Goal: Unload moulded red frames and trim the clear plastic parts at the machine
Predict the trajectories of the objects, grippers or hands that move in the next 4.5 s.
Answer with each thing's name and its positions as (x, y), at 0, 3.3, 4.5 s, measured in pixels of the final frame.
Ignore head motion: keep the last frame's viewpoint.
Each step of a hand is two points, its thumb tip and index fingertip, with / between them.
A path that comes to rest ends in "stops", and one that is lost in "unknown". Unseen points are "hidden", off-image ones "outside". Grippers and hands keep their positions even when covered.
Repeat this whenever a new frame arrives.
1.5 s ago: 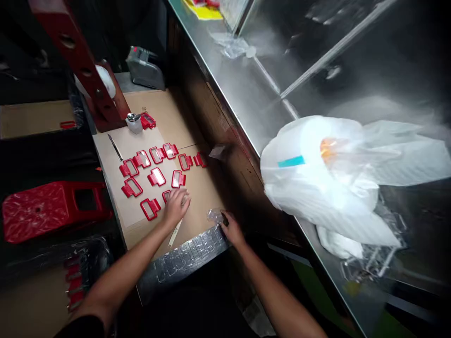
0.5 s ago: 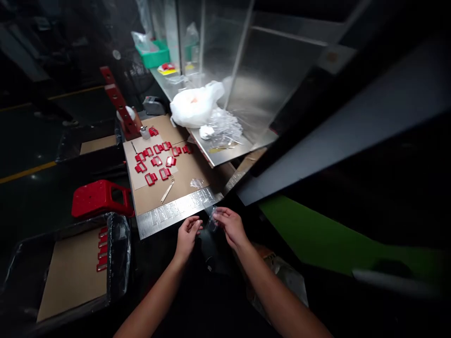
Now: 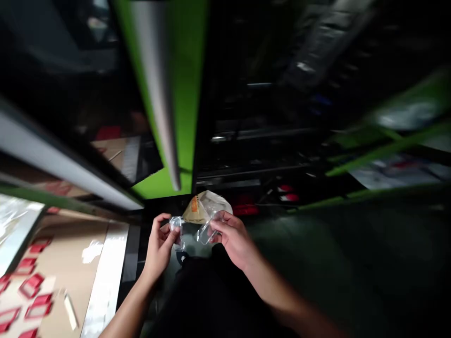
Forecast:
clear rectangular plastic part: (176, 230) (353, 184) (311, 115)
clear rectangular plastic part: (208, 230) (349, 168) (324, 121)
thin metal rod: hidden outside (380, 125)
left hand: (178, 228)/(174, 219) (358, 168)/(337, 180) (321, 117)/(316, 124)
right hand: (212, 222)/(215, 223) (438, 153)/(445, 154) (331, 125)/(332, 120)

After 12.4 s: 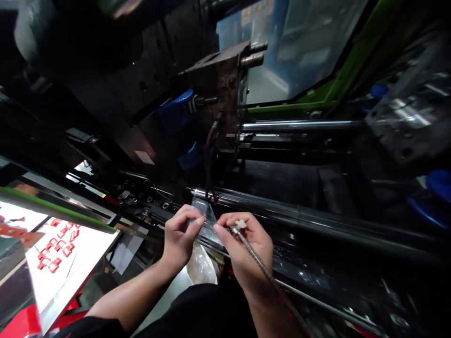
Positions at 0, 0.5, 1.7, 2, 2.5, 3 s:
clear rectangular plastic part: (204, 212) (195, 212) (193, 219) (181, 225) (183, 223) (181, 234)
thin metal rod: (266, 272) (249, 325) outside (204, 304) (222, 296) (233, 294)
left hand: (201, 217)/(202, 220) (185, 233)/(188, 205) (178, 222)/(176, 223) (172, 233)/(166, 238) (172, 246)/(166, 238) (178, 231)/(177, 237)
right hand: (216, 224)/(227, 225) (202, 261)/(210, 263) (216, 254)/(233, 256) (179, 242)/(182, 240) (185, 242)/(183, 237) (188, 247)/(181, 242)

